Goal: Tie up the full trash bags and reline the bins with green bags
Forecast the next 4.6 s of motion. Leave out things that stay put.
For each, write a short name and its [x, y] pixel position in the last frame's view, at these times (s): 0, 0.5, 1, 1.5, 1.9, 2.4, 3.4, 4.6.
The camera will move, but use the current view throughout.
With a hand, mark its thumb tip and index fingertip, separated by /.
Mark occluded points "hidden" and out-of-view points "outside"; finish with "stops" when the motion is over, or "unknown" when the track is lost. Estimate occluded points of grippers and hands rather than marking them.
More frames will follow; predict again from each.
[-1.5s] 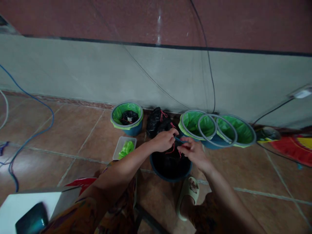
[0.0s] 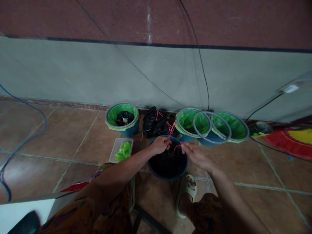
left hand: [170, 141]/[173, 145] [174, 151]/[176, 155] [180, 156]/[179, 159] [175, 145]/[176, 151] [174, 148]/[174, 151] [177, 149]/[176, 152] [170, 147]/[170, 149] [177, 151]/[175, 155]
right hand: [180, 145]/[182, 154] [175, 149]/[176, 158] [187, 137]/[188, 145] [184, 138]/[184, 139] [177, 149]/[177, 155] [175, 149]/[172, 147] [181, 149]/[179, 152] [180, 137]/[178, 139]

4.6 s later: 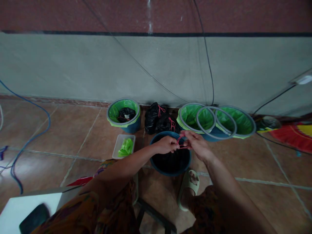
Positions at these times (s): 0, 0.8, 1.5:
left hand: [180, 148]/[178, 151] [174, 144]/[173, 143] [175, 141]/[177, 142]
right hand: [182, 133]/[180, 136] [176, 147]/[177, 152] [176, 142]/[174, 144]

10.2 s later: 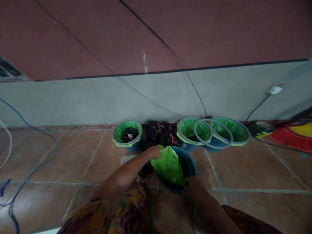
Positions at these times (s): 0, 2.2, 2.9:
green trash bag: [168, 166] [172, 169] [177, 168]
left hand: [160, 158]/[161, 155] [155, 162]/[159, 161] [160, 157]/[162, 149]
right hand: [187, 185]/[184, 181] [176, 164]/[178, 160] [187, 156]/[186, 153]

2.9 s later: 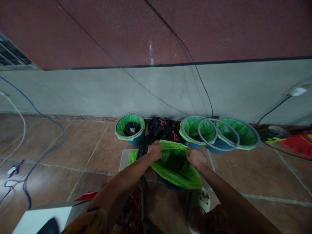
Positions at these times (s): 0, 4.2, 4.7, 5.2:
left hand: [160, 153]/[162, 145] [155, 179]/[157, 178] [157, 179]/[158, 177] [154, 170]/[151, 162]
right hand: [187, 154]/[187, 152] [197, 183]/[194, 182] [196, 184]/[193, 182] [201, 175]/[197, 175]

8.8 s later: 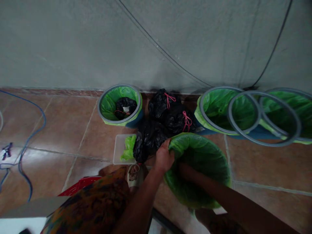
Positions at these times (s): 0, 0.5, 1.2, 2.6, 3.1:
green trash bag: [197, 169] [200, 171] [199, 170] [201, 175] [206, 177]
left hand: [172, 152]/[171, 139] [171, 152]/[175, 141] [172, 151]/[178, 143] [172, 158]/[169, 147] [191, 173]/[189, 158]

